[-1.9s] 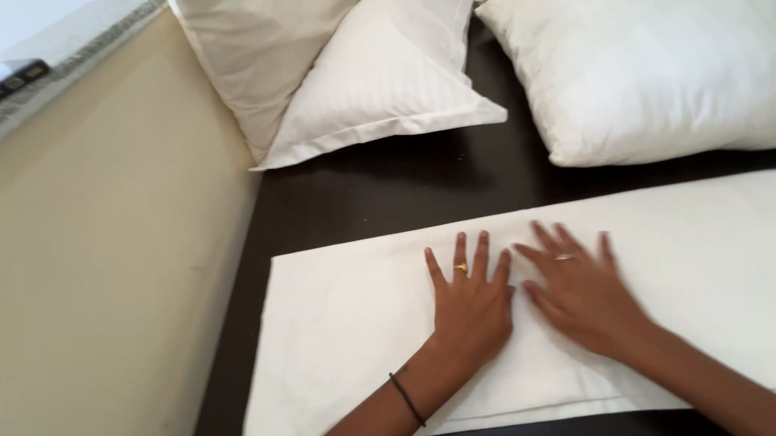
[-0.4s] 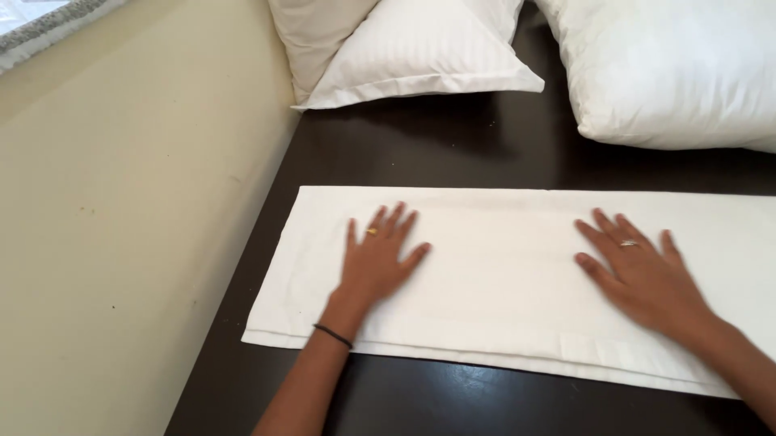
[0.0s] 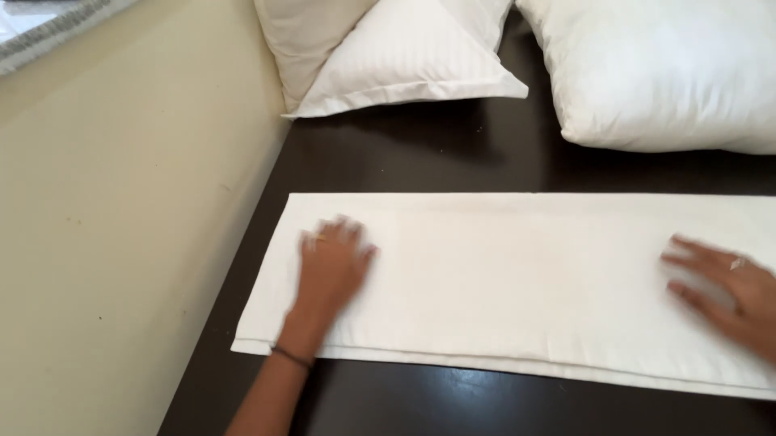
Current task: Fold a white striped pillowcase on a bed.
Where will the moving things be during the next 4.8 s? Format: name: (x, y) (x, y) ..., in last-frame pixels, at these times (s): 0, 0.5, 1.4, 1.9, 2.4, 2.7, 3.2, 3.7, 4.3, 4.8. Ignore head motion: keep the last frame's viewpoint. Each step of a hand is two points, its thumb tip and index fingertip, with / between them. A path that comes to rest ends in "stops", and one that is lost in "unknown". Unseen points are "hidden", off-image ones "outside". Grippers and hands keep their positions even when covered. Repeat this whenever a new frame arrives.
left hand: (378, 251)/(363, 228) (510, 347)/(523, 336) (520, 365)/(519, 353) (511, 361)/(516, 357) (516, 363)/(520, 352) (516, 364)/(516, 356) (393, 348)/(400, 339) (301, 351)/(318, 327) (303, 362)/(306, 348) (334, 365)/(321, 355)
right hand: (664, 290)/(659, 258) (585, 371)/(563, 335) (592, 374)/(571, 343) (593, 375)/(573, 338) (593, 383)/(599, 363) (591, 383)/(594, 365) (592, 379)/(584, 357) (588, 363)/(573, 339) (591, 367)/(596, 346) (594, 366)/(585, 346)

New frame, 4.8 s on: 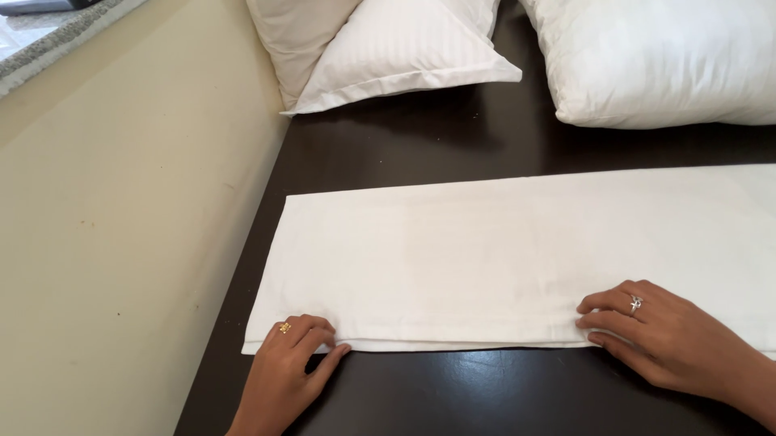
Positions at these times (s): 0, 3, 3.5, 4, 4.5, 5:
white striped pillowcase: (529, 260) (533, 262) (528, 277) stops
left hand: (343, 351)/(331, 342) (295, 368)/(305, 351) (301, 386)/(291, 373) (408, 313)/(395, 265) (486, 253)/(471, 213) (445, 233)/(421, 200)

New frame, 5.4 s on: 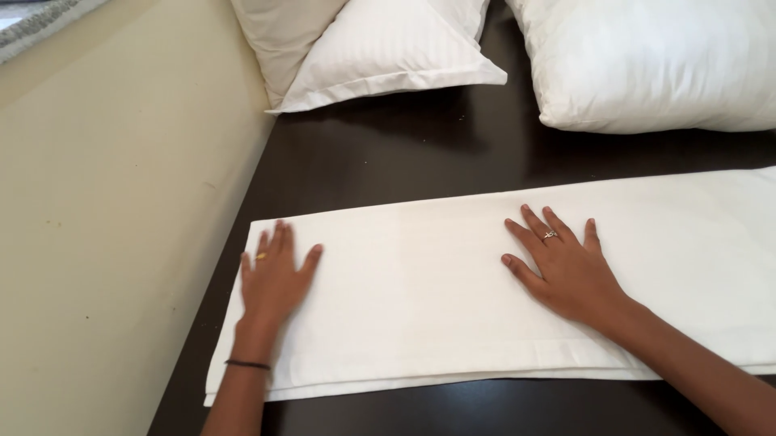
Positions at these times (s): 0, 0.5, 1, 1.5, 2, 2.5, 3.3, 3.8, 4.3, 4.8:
white striped pillowcase: (504, 283) (505, 282) (506, 287) (585, 278) (594, 278) (599, 275) (598, 272) (593, 268) (588, 269) (591, 276)
left hand: (320, 250)/(287, 226) (263, 305)/(233, 311) (261, 231)/(270, 210) (553, 231)/(536, 219) (408, 206)/(408, 198) (446, 189)/(443, 176) (415, 185)/(391, 194) (503, 240)/(461, 195) (496, 264)/(460, 215) (441, 257)/(421, 215)
right hand: (508, 261)/(510, 221) (510, 262)/(516, 223) (550, 238)/(529, 227) (569, 209)/(544, 224) (581, 247)/(582, 216) (601, 255)/(611, 243) (599, 253)/(609, 241) (598, 248)/(599, 242) (595, 250)/(594, 244) (594, 257)/(599, 248)

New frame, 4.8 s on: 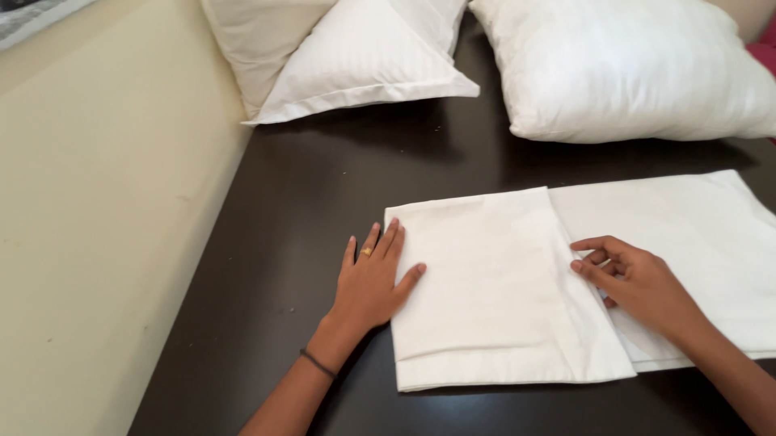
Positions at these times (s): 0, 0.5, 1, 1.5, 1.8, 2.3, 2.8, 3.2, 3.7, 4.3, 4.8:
white striped pillowcase: (567, 281) (565, 280) (559, 283) (560, 267) (561, 267) (556, 265) (546, 262) stops
left hand: (423, 267)/(402, 227) (398, 214)/(396, 211) (476, 301)/(460, 253) (416, 200)/(415, 185) (403, 198)/(400, 193) (398, 186)/(398, 187) (399, 185)/(393, 187) (384, 180)/(387, 187) (377, 182)/(373, 196) (452, 229)/(423, 201) (457, 232)/(435, 202)
right hand: (569, 263)/(573, 254) (566, 273)/(569, 263) (547, 285)/(548, 277) (540, 302)/(546, 282) (482, 366)/(485, 342) (424, 351)/(421, 336) (417, 353)/(410, 338) (423, 354)/(410, 340) (438, 348)/(434, 326) (529, 248)/(550, 227) (530, 254)/(543, 229)

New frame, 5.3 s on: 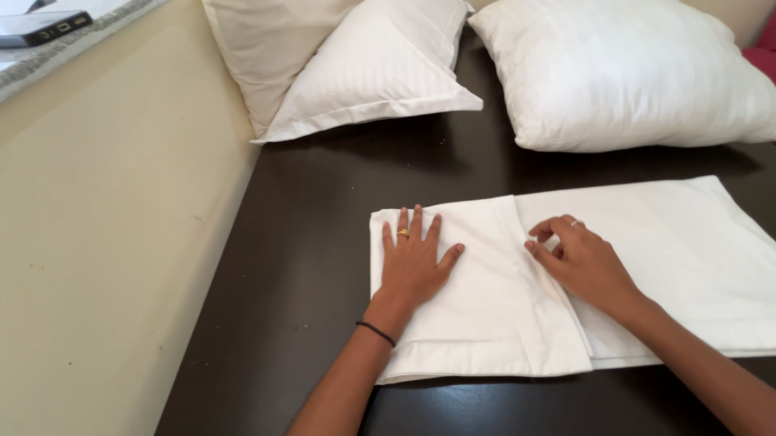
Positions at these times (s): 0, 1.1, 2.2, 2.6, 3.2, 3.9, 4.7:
left hand: (459, 247)/(434, 216) (458, 247)/(430, 214) (366, 223)/(374, 210) (368, 218)/(372, 214) (369, 229)/(360, 237) (379, 292)/(367, 320) (396, 341)/(367, 360)
right hand: (528, 244)/(536, 240) (504, 200)/(513, 208) (511, 195)/(517, 204) (513, 196)/(517, 202) (526, 211)/(533, 220) (556, 288)/(569, 302) (569, 320)/(592, 330)

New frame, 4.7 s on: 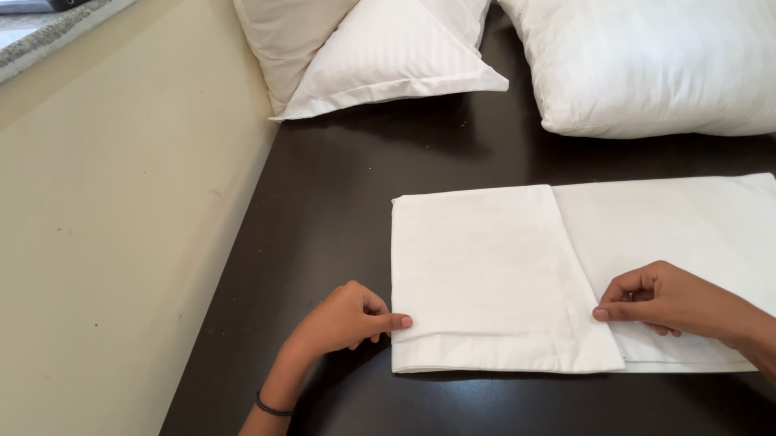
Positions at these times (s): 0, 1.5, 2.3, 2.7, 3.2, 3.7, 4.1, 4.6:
white striped pillowcase: (589, 276) (585, 273) (541, 293) (481, 288) (438, 297) (461, 285) (503, 289) (509, 293)
left hand: (411, 322)/(381, 339) (405, 314)/(378, 330) (387, 287)/(371, 272) (306, 273)/(275, 276) (247, 290)/(250, 304) (403, 177)/(405, 188) (585, 259)/(573, 278) (445, 209)/(432, 183)
right hand: (589, 310)/(612, 321) (598, 317)/(622, 330) (476, 331)/(481, 274) (411, 328)/(425, 276) (369, 331)/(389, 284) (378, 275)/(386, 267) (558, 208)/(530, 238) (564, 244)/(553, 242)

